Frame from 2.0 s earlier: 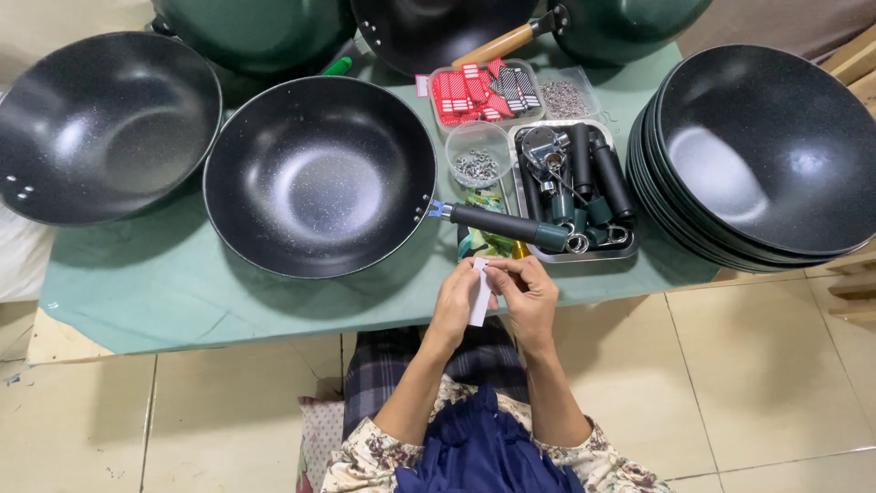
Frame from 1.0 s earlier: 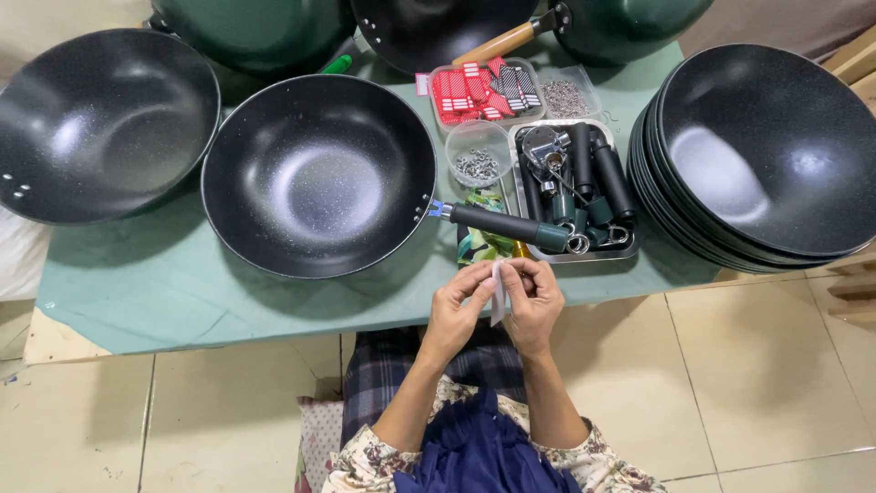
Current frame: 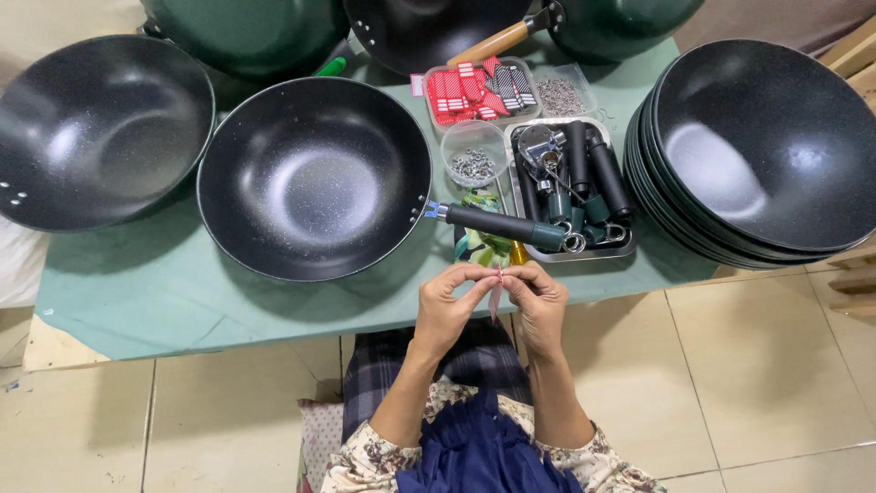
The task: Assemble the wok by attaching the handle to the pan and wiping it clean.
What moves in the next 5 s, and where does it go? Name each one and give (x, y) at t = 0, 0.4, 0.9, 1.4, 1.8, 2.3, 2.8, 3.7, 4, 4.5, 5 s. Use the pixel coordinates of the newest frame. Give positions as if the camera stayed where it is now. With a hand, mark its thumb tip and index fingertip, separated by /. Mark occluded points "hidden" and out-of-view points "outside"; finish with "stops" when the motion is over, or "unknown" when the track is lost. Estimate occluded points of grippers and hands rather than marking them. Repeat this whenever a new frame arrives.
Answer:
red and white hang tag: (495, 294) (493, 296) (498, 280) (520, 275) (550, 276) (567, 283) (559, 279) (564, 272) hidden hidden hidden
left hand: (498, 279)/(499, 273) (496, 278)/(496, 279) (492, 275)/(494, 274) (515, 276)/(514, 277) (530, 262)/(528, 262) (534, 255)/(534, 257) (557, 261)/(557, 261) (558, 257)/(558, 257) (557, 258)/(558, 258) (559, 256)/(562, 257) (580, 265)/(580, 260)
right hand: (500, 275)/(501, 271) (498, 277)/(499, 272) (496, 278)/(493, 265) (525, 268)/(522, 272) (556, 278)/(556, 279) (577, 268)/(576, 261) (576, 248)/(589, 228) (580, 254)/(610, 217) (568, 251)/(613, 222) (573, 250)/(606, 229) (576, 250)/(602, 232)

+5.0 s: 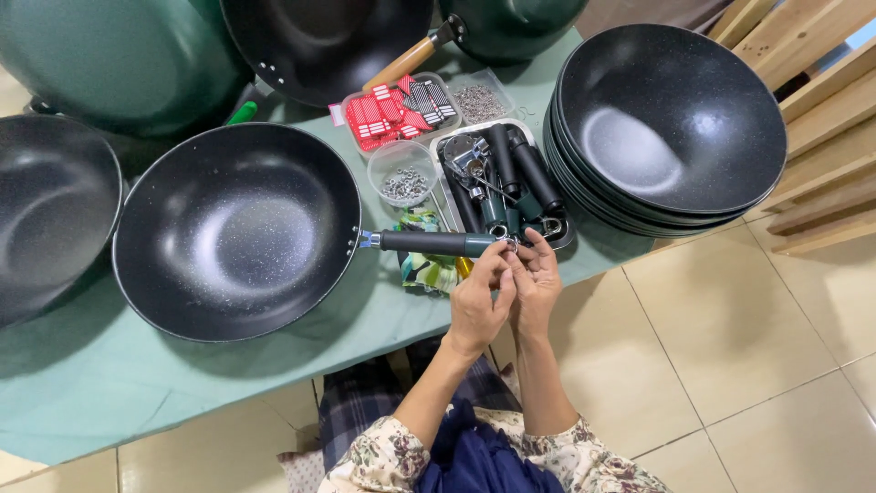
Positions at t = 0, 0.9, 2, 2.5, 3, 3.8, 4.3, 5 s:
left hand: (509, 272)/(508, 267) (509, 263)/(508, 259) (497, 257)/(501, 239) (506, 254)/(516, 244) (505, 254)/(503, 249) (500, 258)/(498, 255) stops
right hand: (510, 254)/(531, 231) (511, 255)/(516, 254) (509, 254)/(506, 246) (519, 254)/(511, 250) (516, 254)/(511, 249) (508, 258)/(530, 234) (506, 256)/(527, 235) (506, 257)/(515, 242)

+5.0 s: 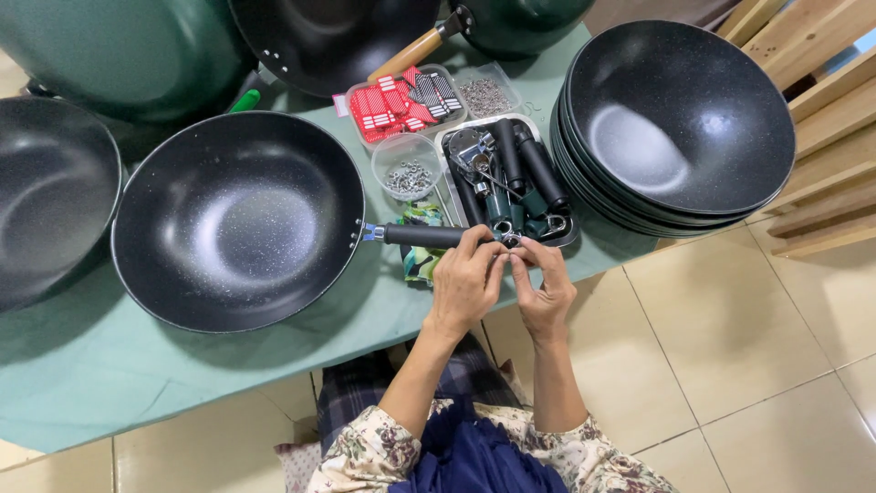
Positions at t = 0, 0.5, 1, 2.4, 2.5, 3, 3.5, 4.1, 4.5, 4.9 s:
red and white hang tag: hidden hidden hidden (482, 260) (486, 259) (507, 254) hidden hidden hidden hidden
green patterned cloth: (420, 252) (420, 252) (420, 252) (430, 253) (431, 258) (422, 261) (434, 294) (468, 224) (416, 223) (402, 225)
left hand: (506, 253)/(503, 251) (506, 255)/(503, 251) (503, 252)/(503, 246) (442, 268)/(436, 258) (442, 271)/(424, 251) (416, 278)/(411, 266) (374, 276)/(383, 269) (382, 234)/(394, 235) stops
right hand: (512, 253)/(523, 238) (511, 252)/(520, 237) (513, 251)/(522, 230) (489, 273)/(477, 268) (469, 274)/(457, 265) (419, 279)/(412, 256) (450, 324)/(444, 309) (453, 258)/(467, 215) (416, 251)/(403, 214) (417, 250)/(395, 219)

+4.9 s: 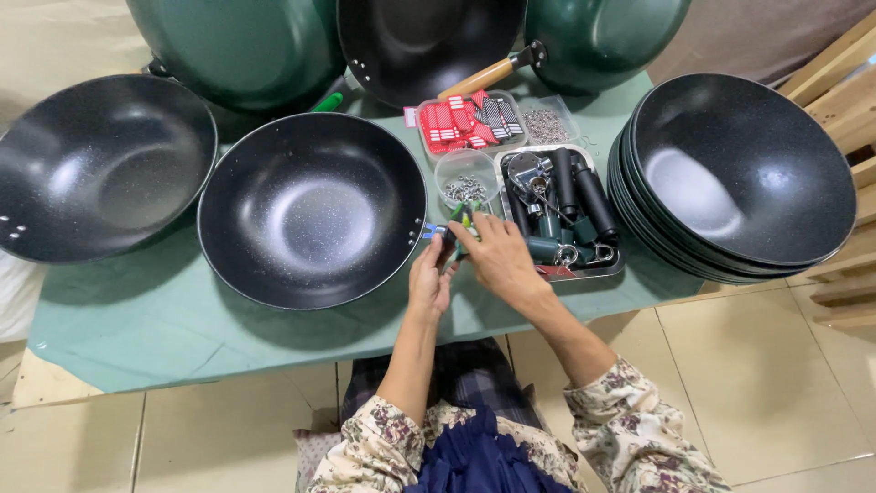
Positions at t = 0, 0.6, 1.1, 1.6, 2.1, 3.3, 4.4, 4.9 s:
green patterned cloth: (461, 230) (544, 256) (450, 222) (516, 239) (431, 227) (479, 272) (463, 260) (470, 243)
left hand: (439, 234)/(447, 239) (437, 236)/(447, 238) (436, 235)/(445, 240) (425, 236)/(438, 239) (424, 245)/(430, 247) (429, 240)/(433, 231) (434, 289)/(433, 270) (354, 316)/(349, 302)
right hand: (468, 257)/(454, 224) (521, 260)/(512, 229) (453, 251)/(433, 215) (520, 267)/(504, 228) (440, 249)/(418, 217) (462, 281)/(456, 255) (476, 277)/(457, 241) (490, 250)/(468, 224)

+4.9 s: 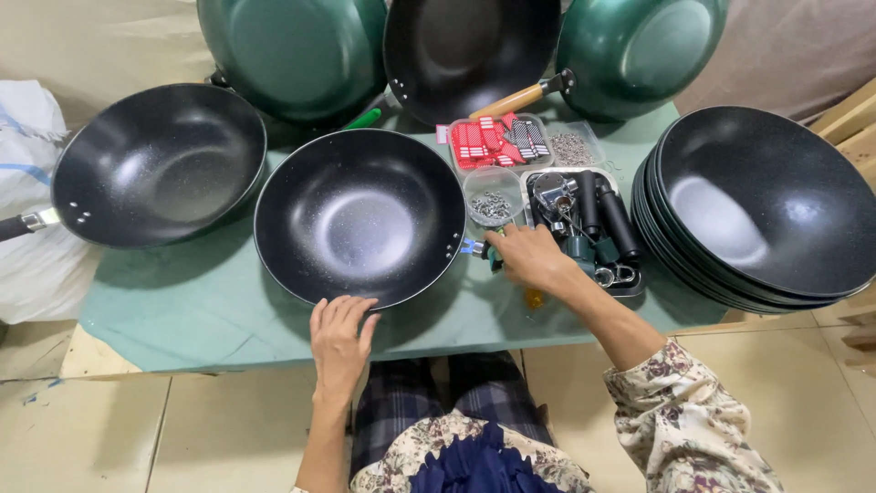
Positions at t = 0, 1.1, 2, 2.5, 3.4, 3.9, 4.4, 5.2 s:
black wok with black and green handle: (360, 219) (343, 249) (353, 271) (342, 275) (368, 282) (387, 300) (383, 287) (379, 241)
red and white hang tag: hidden (563, 184) hidden hidden (298, 80) hidden hidden hidden
green patterned cloth: (493, 253) (449, 267) (459, 250) (455, 279) (483, 276) (485, 244) (482, 238) (489, 241)
left hand: (378, 314)/(375, 301) (437, 304)/(433, 297) (262, 259)/(257, 252) (246, 307)/(235, 300) (271, 306)/(251, 291) (282, 298)/(269, 278) (295, 336)/(272, 324) (319, 301)/(288, 301)
right hand: (511, 262)/(491, 236) (438, 267)/(455, 236) (441, 250)/(455, 230) (436, 274)/(453, 253) (468, 275)/(470, 247) (473, 251)/(466, 227) (466, 238)/(466, 213) (477, 238)/(485, 212)

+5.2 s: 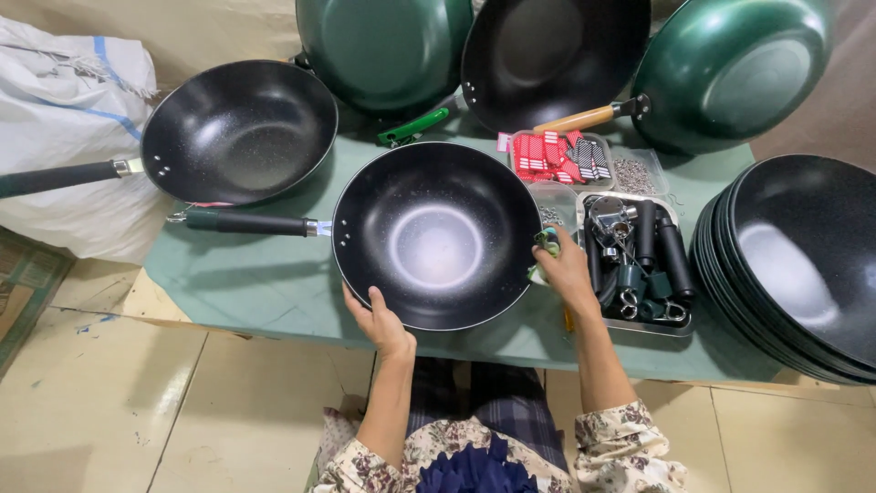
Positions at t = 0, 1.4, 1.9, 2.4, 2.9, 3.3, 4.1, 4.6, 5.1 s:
green patterned cloth: (543, 253) (414, 210) (374, 265) (354, 255) (331, 240) (363, 165) (475, 158) (487, 167) (495, 248)
left hand: (371, 284)/(341, 279) (294, 254)/(289, 254) (294, 250)/(291, 252) (295, 251)/(293, 253) (298, 252)/(293, 255) (296, 252)/(292, 255) (301, 255)/(295, 255) stops
right hand: (532, 249)/(543, 225) (420, 239)/(417, 216) (384, 288)/(368, 265) (354, 259)/(345, 229) (358, 272)/(325, 247) (367, 192)/(352, 168) (475, 176)/(467, 172) (496, 188)/(485, 184) (498, 273)/(497, 265)

